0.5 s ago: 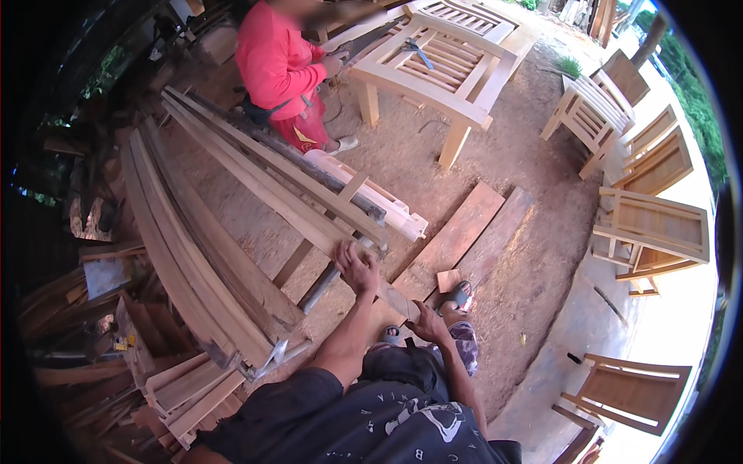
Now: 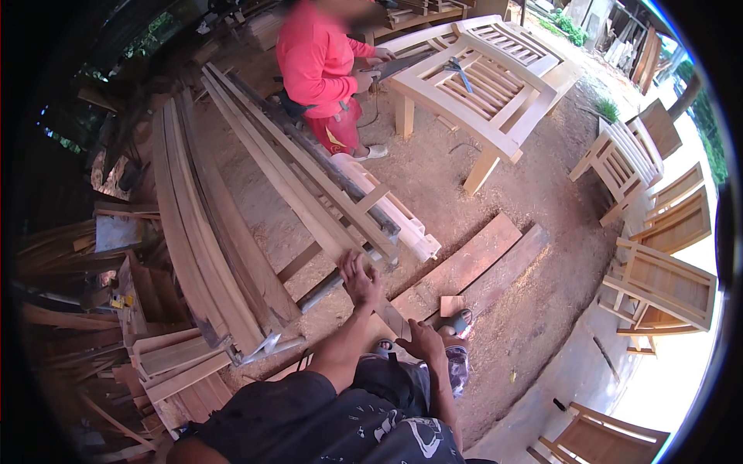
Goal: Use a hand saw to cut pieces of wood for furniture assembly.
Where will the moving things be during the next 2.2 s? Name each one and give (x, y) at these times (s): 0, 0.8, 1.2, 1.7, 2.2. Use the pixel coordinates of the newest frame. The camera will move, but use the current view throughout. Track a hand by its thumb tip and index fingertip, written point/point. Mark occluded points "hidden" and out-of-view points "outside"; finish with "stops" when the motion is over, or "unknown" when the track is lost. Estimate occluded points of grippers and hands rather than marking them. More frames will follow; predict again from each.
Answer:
long narrow wooden plank: (304, 208) (287, 197) (288, 206) (295, 199) (290, 199)
right hand: (397, 341)/(410, 319) (393, 347)/(404, 319) (394, 348)/(393, 322) (396, 342)/(405, 309) (395, 344)/(400, 315)

